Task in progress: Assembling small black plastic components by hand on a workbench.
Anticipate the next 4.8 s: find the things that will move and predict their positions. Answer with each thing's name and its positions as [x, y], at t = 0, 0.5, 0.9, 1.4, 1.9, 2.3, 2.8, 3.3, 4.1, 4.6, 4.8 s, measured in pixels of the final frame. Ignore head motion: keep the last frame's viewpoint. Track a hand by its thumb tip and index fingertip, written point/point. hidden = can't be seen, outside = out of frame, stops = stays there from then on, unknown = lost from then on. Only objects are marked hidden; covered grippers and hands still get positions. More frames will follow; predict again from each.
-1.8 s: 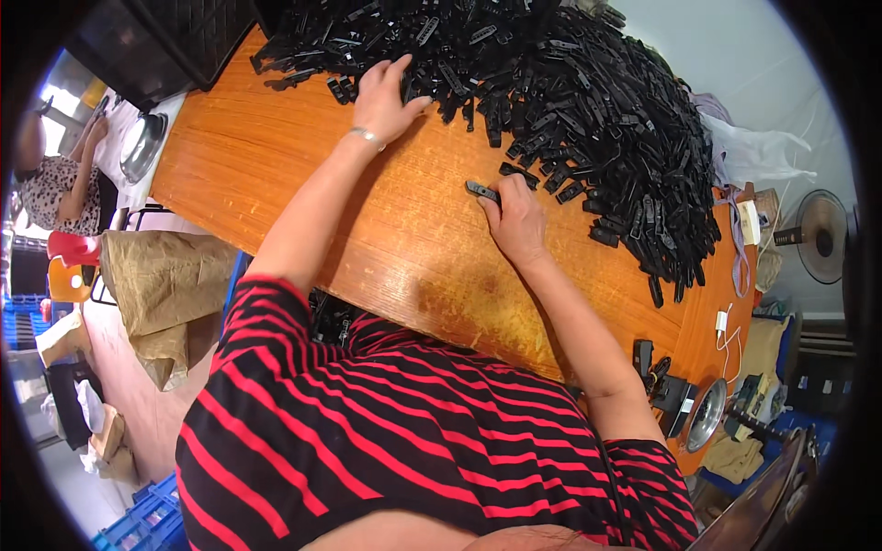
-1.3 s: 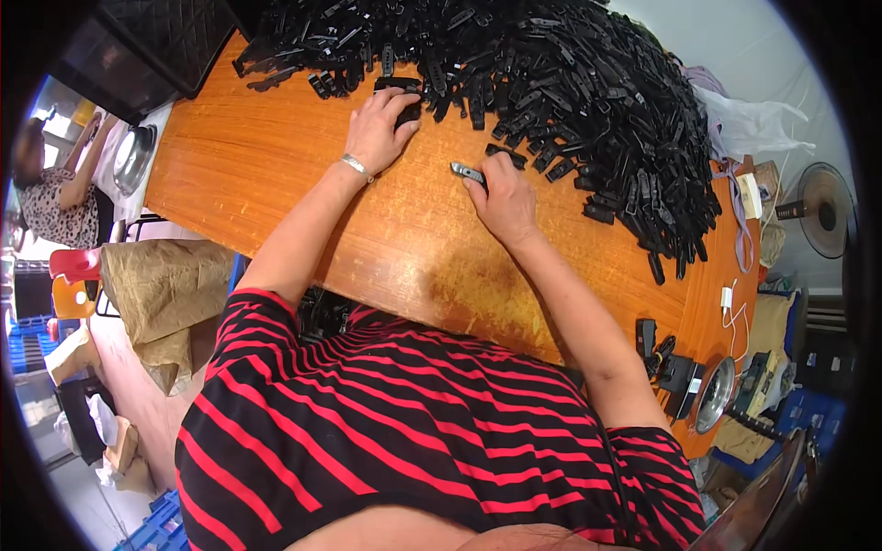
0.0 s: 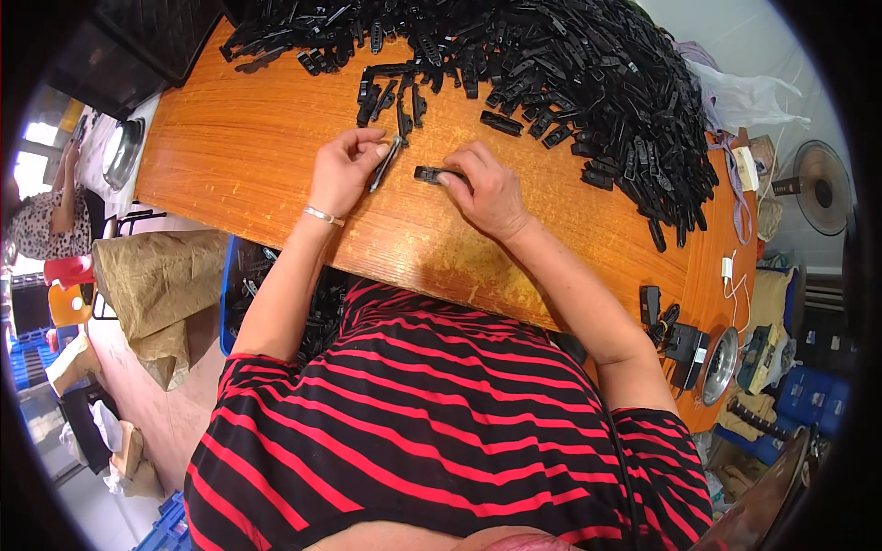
black plastic clip base: [436, 176] [438, 177] [438, 177] [438, 177] [442, 180] [379, 205] hidden hidden hidden hidden hidden
black plastic clip lever: [387, 163] [432, 143] [451, 153] [440, 166] [438, 174] [375, 199] hidden hidden hidden hidden hidden
black plastic clip base: [502, 123] [502, 123] [502, 123] [502, 123] [502, 123] [502, 123] [471, 140] [445, 168] stops
black plastic clip lever: [402, 110] [402, 110] [402, 110] [402, 110] [402, 110] [402, 110] [402, 110] [411, 133] [450, 157] [449, 162] [445, 165]
left hand: [381, 146]/[382, 138] [415, 137]/[417, 120] [435, 138]/[432, 134] [427, 154]/[416, 156] [424, 161]/[411, 160] [355, 187]/[346, 194] [335, 172]/[332, 160] [395, 142]/[396, 129] [426, 141]/[424, 129] [429, 147]/[421, 147] [429, 150]/[418, 151]
right hand: [445, 175]/[450, 162] [447, 155]/[444, 164] [465, 157]/[473, 165] [450, 167]/[463, 173] [451, 175]/[472, 173] [452, 186]/[472, 184] [478, 152]/[488, 141] [453, 182]/[461, 162] [458, 155]/[459, 162] [457, 165]/[463, 170] [454, 168]/[462, 174]

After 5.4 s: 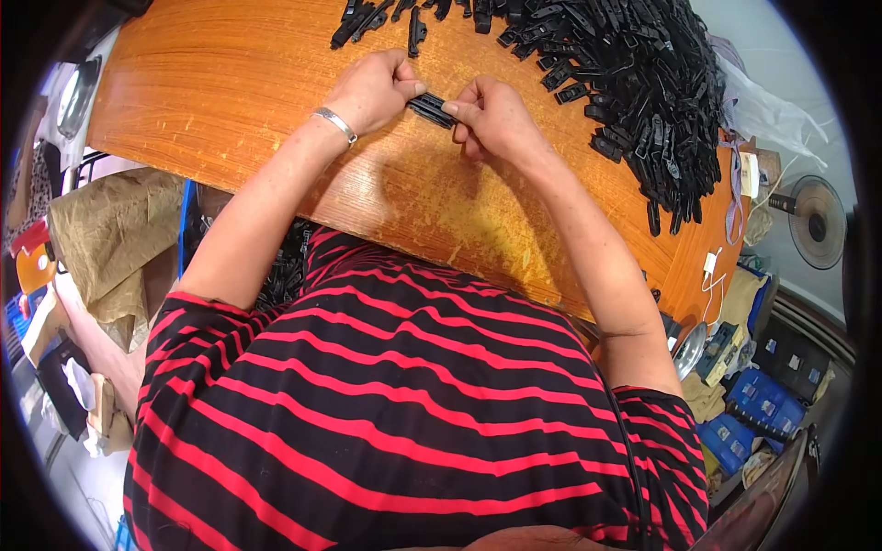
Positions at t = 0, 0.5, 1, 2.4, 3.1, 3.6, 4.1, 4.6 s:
black plastic clip lever: hidden hidden hidden [386, 51] [414, 97] [412, 107] [409, 111] hidden
left hand: [421, 87]/[403, 87] [399, 87]/[388, 88] [187, 203]/[185, 206] [364, 55]/[361, 46] [398, 85]/[396, 73] [401, 97]/[393, 94] [402, 103]/[388, 99] [213, 206]/[209, 205]
right hand: [446, 104]/[460, 113] [444, 107]/[457, 115] [458, 107]/[466, 115] [415, 118]/[426, 106] [434, 91]/[439, 96] [421, 107]/[440, 112] [420, 113]/[445, 119] [494, 88]/[504, 79]

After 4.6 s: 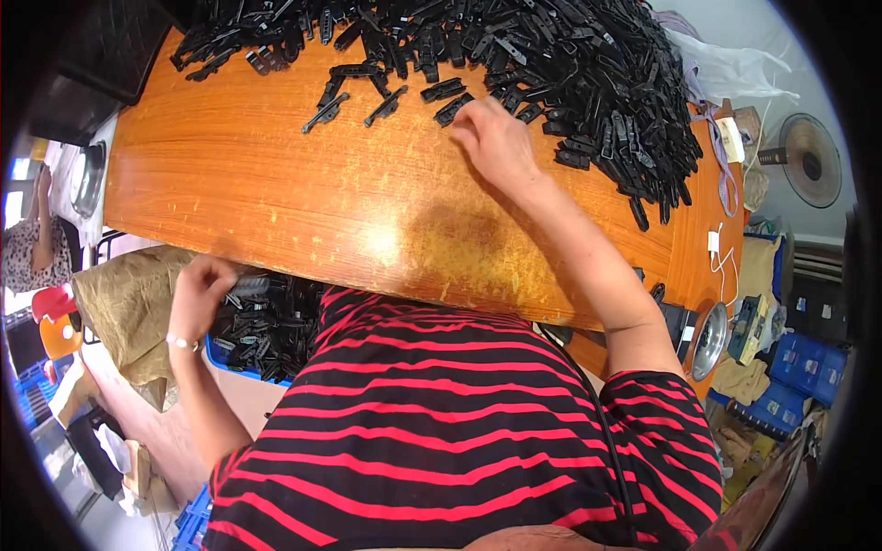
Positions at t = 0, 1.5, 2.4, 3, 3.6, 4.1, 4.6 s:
black plastic clip base: [453, 109] [400, 161] [402, 161] [401, 164] [310, 237] hidden hidden
black plastic clip lever: [386, 106] [394, 113] [400, 155] [399, 158] [311, 234] hidden hidden
black plastic clip base: [442, 90] [442, 90] [442, 90] [442, 90] [442, 90] [424, 111] [376, 158]
black plastic clip lever: [325, 113] [325, 113] [325, 113] [325, 113] [325, 113] [325, 113] [355, 121]
left hand: [229, 277]/[225, 276] [400, 123]/[378, 116] [395, 134]/[387, 137] [396, 144]/[382, 147] [291, 227]/[279, 231] [293, 161]/[282, 154] [363, 128]/[352, 130]
right hand: [455, 132]/[462, 121] [407, 156]/[419, 135] [417, 150]/[426, 155] [416, 157]/[433, 162] [419, 166]/[429, 162] [435, 119]/[443, 105] [371, 158]/[378, 130]

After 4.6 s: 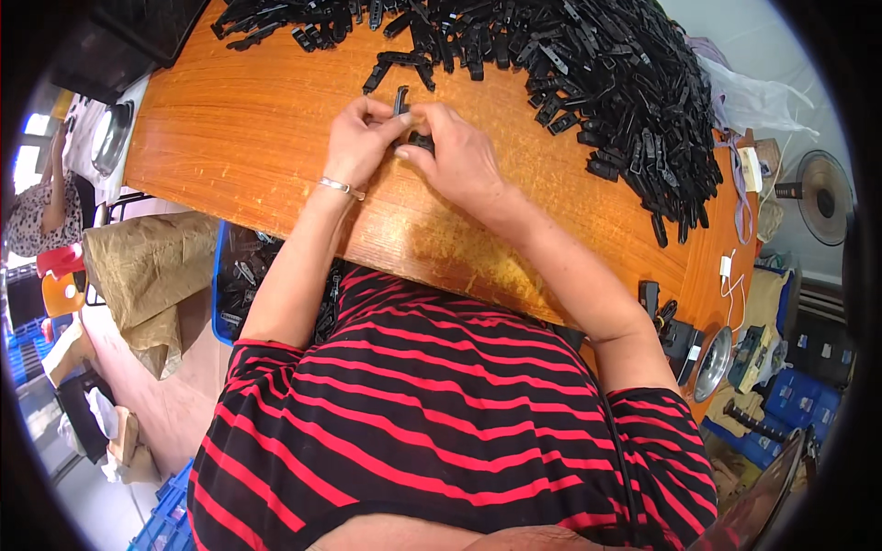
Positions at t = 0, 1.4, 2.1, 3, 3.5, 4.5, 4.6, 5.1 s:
black plastic clip base: [420, 142] [431, 146] [289, 217] hidden hidden hidden hidden hidden
black plastic clip lever: [400, 105] [429, 138] [284, 211] hidden hidden hidden hidden hidden
black plastic clip lever: [376, 77] [376, 77] [376, 77] [399, 77] [418, 114] [446, 113] [430, 112] [425, 124]
black plastic clip piece: [402, 58] [402, 58] [402, 58] [419, 58] [472, 123] [493, 154] stops
black plastic clip base: hidden hidden hidden hidden [522, 124] [516, 123] [493, 119] [432, 146]
left hand: [404, 114]/[392, 115] [416, 123]/[408, 125] [266, 202]/[264, 202] [408, 93]/[400, 62] [409, 121]/[414, 107] [432, 115]/[433, 105] [419, 109]/[420, 100] [412, 121]/[420, 112]
right hand: [410, 144]/[421, 117] [441, 137]/[456, 137] [446, 158]/[452, 163] [582, 145]/[588, 135] [543, 135]/[549, 126] [519, 130]/[529, 120] [496, 128]/[507, 119] [448, 116]/[458, 91]

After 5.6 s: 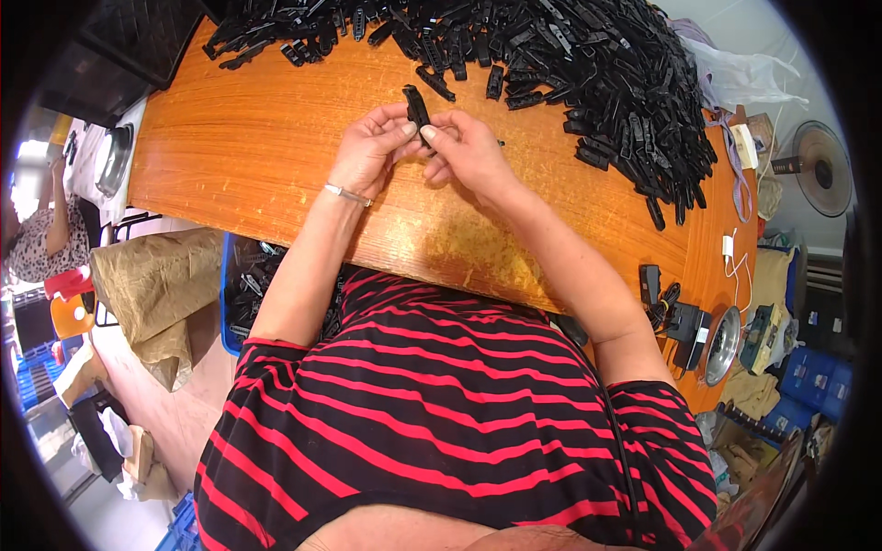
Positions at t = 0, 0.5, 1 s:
black plastic clip lever: [419, 114] [423, 128] [420, 136]
right hand: [422, 127]/[423, 124] [437, 130]/[446, 134] [431, 142]/[450, 150]

